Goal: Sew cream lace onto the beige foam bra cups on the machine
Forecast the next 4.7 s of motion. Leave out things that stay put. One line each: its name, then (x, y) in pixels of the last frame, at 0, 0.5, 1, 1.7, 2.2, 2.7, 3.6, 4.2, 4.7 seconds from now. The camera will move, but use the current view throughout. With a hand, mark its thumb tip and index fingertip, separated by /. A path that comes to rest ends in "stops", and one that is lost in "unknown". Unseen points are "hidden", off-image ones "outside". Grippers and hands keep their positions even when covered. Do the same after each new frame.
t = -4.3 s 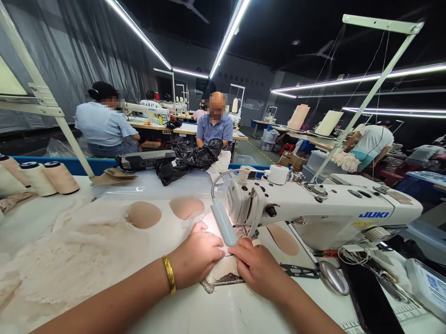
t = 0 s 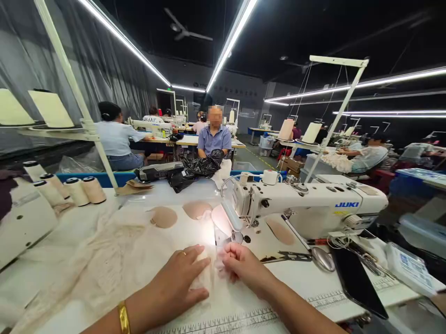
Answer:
beige foam bra cup: (198, 210) (200, 211) (182, 211) (205, 282) (206, 267) (211, 257) (223, 248) (226, 249) (230, 244)
cream lace piece: (199, 274) (188, 267) (188, 267) (199, 288) (196, 259) (207, 260) (202, 243) (203, 245) (216, 233)
left hand: (203, 295)/(212, 264) (199, 214)/(202, 207) (191, 209)/(188, 195) (212, 280)/(211, 251) unknown
right hand: (221, 256)/(223, 260) (223, 244)/(225, 257) (223, 245)/(227, 254) (221, 272)/(216, 262) (222, 258)/(216, 261) (217, 260)/(221, 264) (241, 253)/(233, 259) (242, 252)/(232, 256) (243, 248)/(236, 250)

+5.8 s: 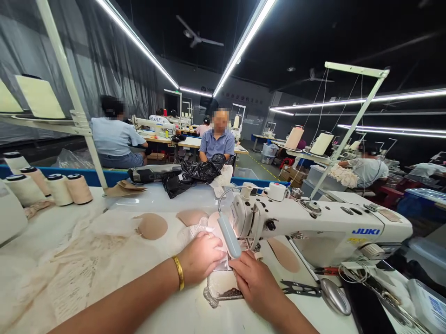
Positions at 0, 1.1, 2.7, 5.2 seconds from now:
beige foam bra cup: (222, 258) outside outside (230, 272)
cream lace piece: (209, 243) outside outside (228, 296)
left hand: (217, 261)/(222, 262) outside/(190, 311) unknown
right hand: (243, 271)/(231, 273) outside (229, 328)/(220, 315) (254, 272)/(242, 275)

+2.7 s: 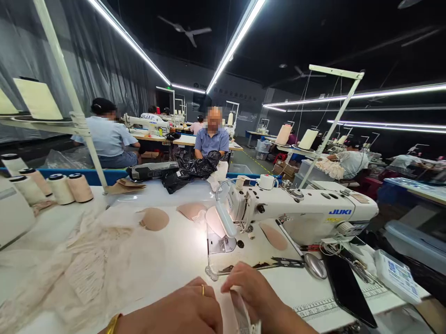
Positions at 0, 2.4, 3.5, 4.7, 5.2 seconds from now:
beige foam bra cup: (229, 311) (227, 251) (222, 245) stops
cream lace piece: (238, 313) (225, 270) (221, 248) (221, 244) (221, 244)
right hand: (226, 289)/(219, 281) (247, 250)/(237, 253) (237, 253)/(231, 246) (238, 246)/(230, 245) (239, 245)/(233, 245)

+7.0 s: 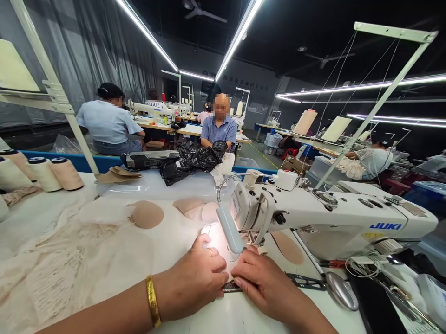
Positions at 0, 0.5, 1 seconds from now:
beige foam bra cup: (224, 256) (220, 244) (219, 227)
cream lace piece: (222, 256) (217, 244) (216, 227)
left hand: (224, 288)/(216, 284) (225, 262)/(223, 263) (212, 206)/(213, 207)
right hand: (239, 276)/(236, 283) (240, 261)/(234, 262) (240, 258)/(235, 259)

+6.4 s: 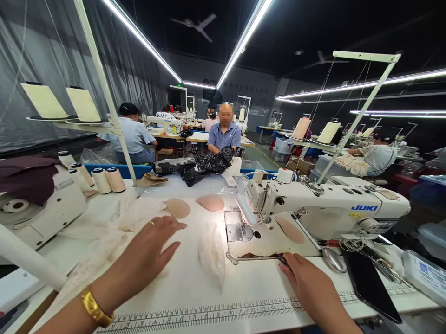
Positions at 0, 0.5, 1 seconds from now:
black thread snips: (284, 262) (302, 254) (302, 254)
cream lace piece: (212, 252) (233, 277) (221, 286)
left hand: (176, 240)/(187, 227) (231, 255)/(218, 264) (228, 255)/(218, 255)
right hand: (281, 259)/(280, 257) (234, 273)/(237, 244) (238, 251)/(230, 247)

